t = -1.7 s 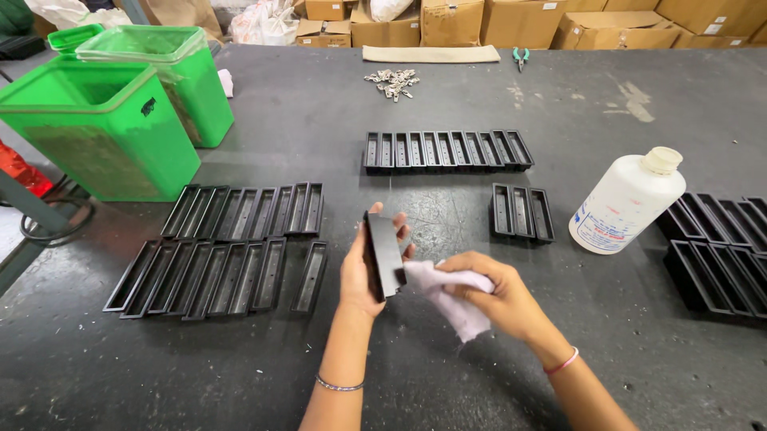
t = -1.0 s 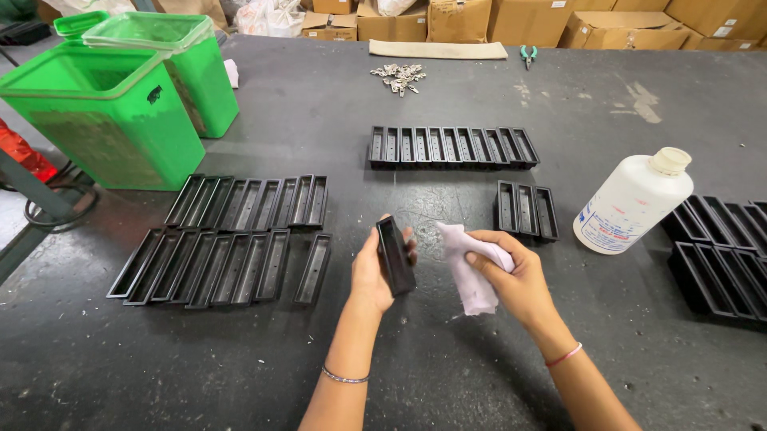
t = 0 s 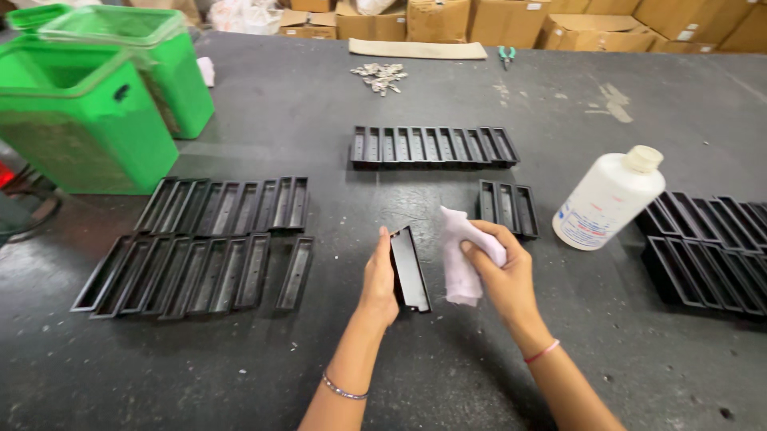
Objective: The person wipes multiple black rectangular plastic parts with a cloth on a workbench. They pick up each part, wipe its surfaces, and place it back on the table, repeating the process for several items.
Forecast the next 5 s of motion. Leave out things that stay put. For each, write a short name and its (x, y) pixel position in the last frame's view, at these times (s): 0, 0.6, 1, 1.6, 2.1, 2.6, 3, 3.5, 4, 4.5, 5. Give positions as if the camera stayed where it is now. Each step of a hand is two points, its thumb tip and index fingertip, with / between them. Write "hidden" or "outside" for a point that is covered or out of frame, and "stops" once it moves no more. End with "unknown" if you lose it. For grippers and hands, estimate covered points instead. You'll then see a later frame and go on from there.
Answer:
black rectangular plastic part: (410, 271) (420, 277) (435, 291) (365, 253) (415, 286) (395, 274) (374, 272) (367, 267) (356, 257) (367, 260) (368, 261)
pale lilac cloth: (465, 254) (422, 274) (444, 252) (416, 320) (453, 256) (391, 342) (469, 259) (535, 217) (423, 273) (401, 288) (455, 260)
left hand: (383, 231)/(409, 235) (392, 233)/(412, 242) (421, 244)/(441, 247) (331, 224)/(363, 216) (410, 243)/(428, 257) (388, 230)/(412, 240) (365, 227)/(392, 234) (353, 225)/(381, 227) (307, 228)/(334, 224) (319, 232)/(346, 233) (319, 226)/(352, 221)
right hand: (465, 245)/(467, 226) (443, 289)/(421, 270) (458, 274)/(445, 246) (432, 320)/(416, 310) (460, 260)/(457, 238) (419, 344)/(391, 342) (472, 260)/(461, 242) (538, 214)/(551, 197) (428, 274)/(425, 250) (403, 303)/(404, 275) (451, 253)/(463, 235)

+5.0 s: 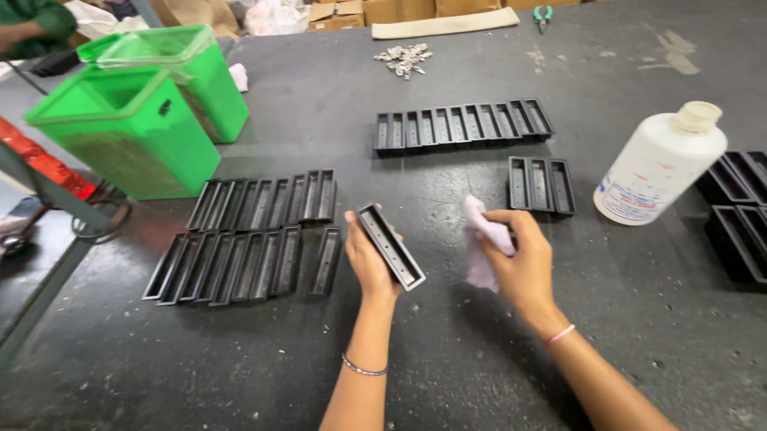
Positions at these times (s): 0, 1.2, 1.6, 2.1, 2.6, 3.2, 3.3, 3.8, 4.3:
black rectangular plastic part: (391, 247) (418, 230) (436, 216) (491, 183) (499, 183) stops
black rectangular plastic part: (326, 262) (326, 262) (326, 262) (326, 262) (326, 262) (341, 248) (366, 238) (429, 257) (446, 273)
pale lilac cloth: (484, 242) (582, 196) (621, 191) (636, 190) (596, 185) (479, 241) (478, 244) (489, 245) (457, 228)
left hand: (346, 215)/(379, 209) (399, 222)/(384, 208) (422, 233)/(395, 219) (488, 208)/(470, 178) (450, 224)/(434, 186) (343, 254)/(321, 239) (355, 234)/(329, 220) (417, 226)/(436, 233) (440, 234)/(455, 231)
right hand: (479, 235)/(491, 215) (589, 185)/(608, 175) (629, 177)/(653, 168) (645, 174)/(671, 165) (602, 176)/(624, 163) (488, 221)/(479, 212) (492, 220)/(477, 216) (510, 223)/(493, 213) (471, 252)/(459, 231)

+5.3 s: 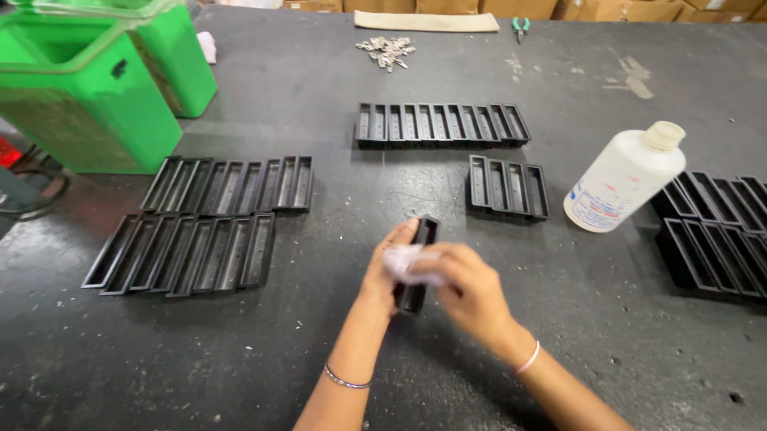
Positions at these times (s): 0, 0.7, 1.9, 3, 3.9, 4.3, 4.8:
black rectangular plastic part: (416, 266) (425, 276) (360, 241) (411, 257) (412, 236) (396, 228) (393, 226)
pale lilac cloth: (410, 263) (433, 235) (382, 323) (464, 250) (418, 221) (426, 258) (415, 244)
left hand: (409, 226)/(419, 224) (411, 224)/(431, 220) (337, 205)/(372, 209) (389, 218)/(409, 216) (397, 212)/(407, 197) (374, 205)/(386, 190) (370, 205)/(381, 189)
right hand: (437, 279)/(417, 264) (452, 253)/(440, 242) (421, 326)/(395, 327) (466, 242)/(468, 229) (415, 212)/(417, 190) (422, 252)/(420, 233) (416, 250)/(411, 227)

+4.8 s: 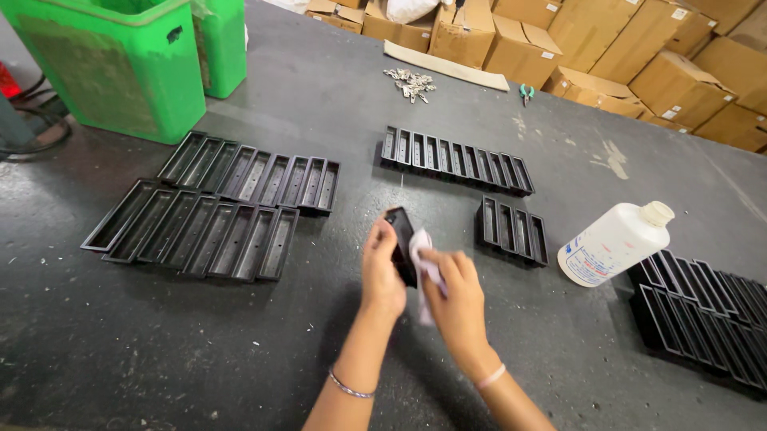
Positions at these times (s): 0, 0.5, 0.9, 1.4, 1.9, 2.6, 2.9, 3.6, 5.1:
black rectangular plastic part: (404, 247) (397, 244) (390, 255) (397, 258) (397, 260) (385, 257) (386, 257) (399, 266) (402, 306)
pale lilac cloth: (425, 268) (541, 325) (659, 197) (641, 207) (656, 212) (578, 295) (638, 280) (654, 195) (429, 267)
white plastic bottle: (612, 244) (612, 244) (612, 244) (608, 245) (621, 259) (646, 244) (645, 206) (618, 259) (618, 259)
left hand: (383, 222)/(394, 209) (361, 213)/(386, 205) (359, 224)/(387, 214) (364, 228)/(393, 217) (360, 229)/(394, 221) (349, 225)/(382, 226) (354, 229)/(384, 227) (372, 232)/(400, 240) (400, 254)/(430, 243)
right hand: (425, 274)/(425, 251) (548, 313)/(544, 295) (660, 204)/(671, 187) (634, 205)/(639, 195) (642, 208)/(661, 212) (613, 264)/(600, 264) (709, 238)/(682, 237) (669, 179)/(649, 193) (427, 292)/(430, 257)

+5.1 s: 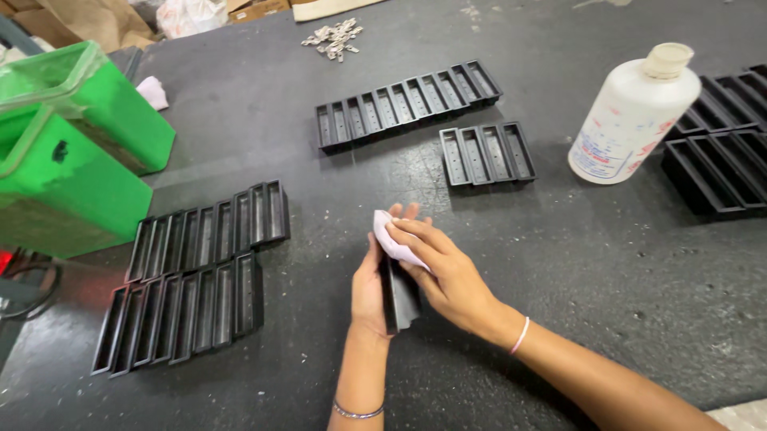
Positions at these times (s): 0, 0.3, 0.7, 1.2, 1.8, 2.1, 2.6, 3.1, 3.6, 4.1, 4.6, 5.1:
black rectangular plastic part: (398, 284) (357, 272) (378, 273) (389, 283) (352, 275) (384, 281) (348, 273) (368, 279) (346, 272) (343, 269) (338, 264) (355, 248)
pale lilac cloth: (398, 239) (357, 306) (372, 288) (381, 263) (396, 274) (398, 246) (372, 345) (417, 264) (374, 354) (390, 339) (401, 325) (416, 304)
left hand: (373, 234)/(402, 208) (329, 233)/(357, 203) (351, 233)/(384, 208) (366, 233)/(399, 211) (318, 229)/(353, 199) (357, 231)/(395, 206) (307, 232)/(342, 197) (335, 230)/(375, 199) (306, 229)/(340, 196) (304, 230)/(335, 196) (295, 230)/(323, 196) (307, 240)/(336, 221)
right hand: (409, 264)/(392, 230) (391, 316)/(361, 303) (399, 303)/(371, 293) (409, 288)/(381, 271) (409, 279)/(388, 261) (417, 267)/(398, 240) (399, 358)/(368, 356) (418, 261)/(397, 235) (405, 351)/(362, 351) (414, 334)/(373, 333) (425, 319)/(382, 323) (427, 301)/(391, 293)

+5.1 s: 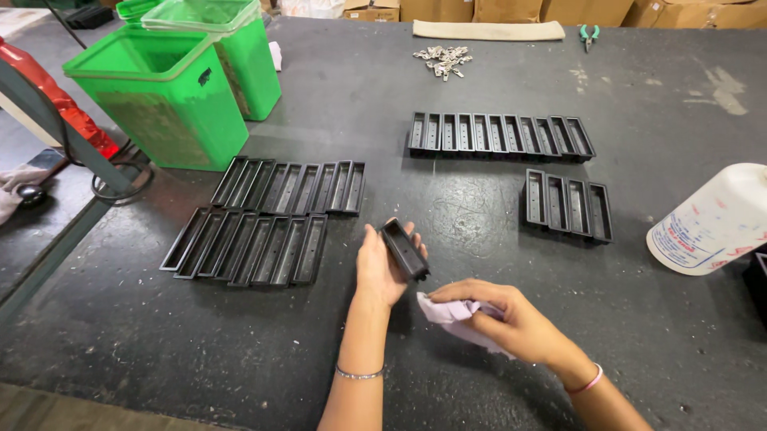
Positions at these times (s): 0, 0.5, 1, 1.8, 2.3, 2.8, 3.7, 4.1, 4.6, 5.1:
black rectangular plastic part: (405, 250) (417, 251) (446, 268) (466, 283) (426, 251) (454, 265) (404, 245) (407, 247) (426, 228) (459, 255)
pale lilac cloth: (460, 318) (503, 270) (518, 261) (485, 253) (447, 305) (466, 265) (453, 280) (449, 279) (520, 247) (484, 261)
left hand: (365, 227)/(396, 220) (398, 217)/(431, 222) (430, 230)/(455, 240) (449, 241)/(472, 242) (397, 219)/(430, 219) (432, 229)/(460, 228) (362, 222)/(392, 221) (367, 230)/(398, 228) (446, 231)/(426, 200) (456, 262)/(472, 228)
right hand: (471, 320)/(440, 300) (502, 261)/(492, 238) (523, 245)/(511, 222) (495, 272)/(483, 239) (470, 317)/(442, 297) (483, 288)/(468, 257) (468, 301)/(450, 270) (463, 299)/(449, 271) (520, 257)/(509, 229) (498, 281)/(485, 244)

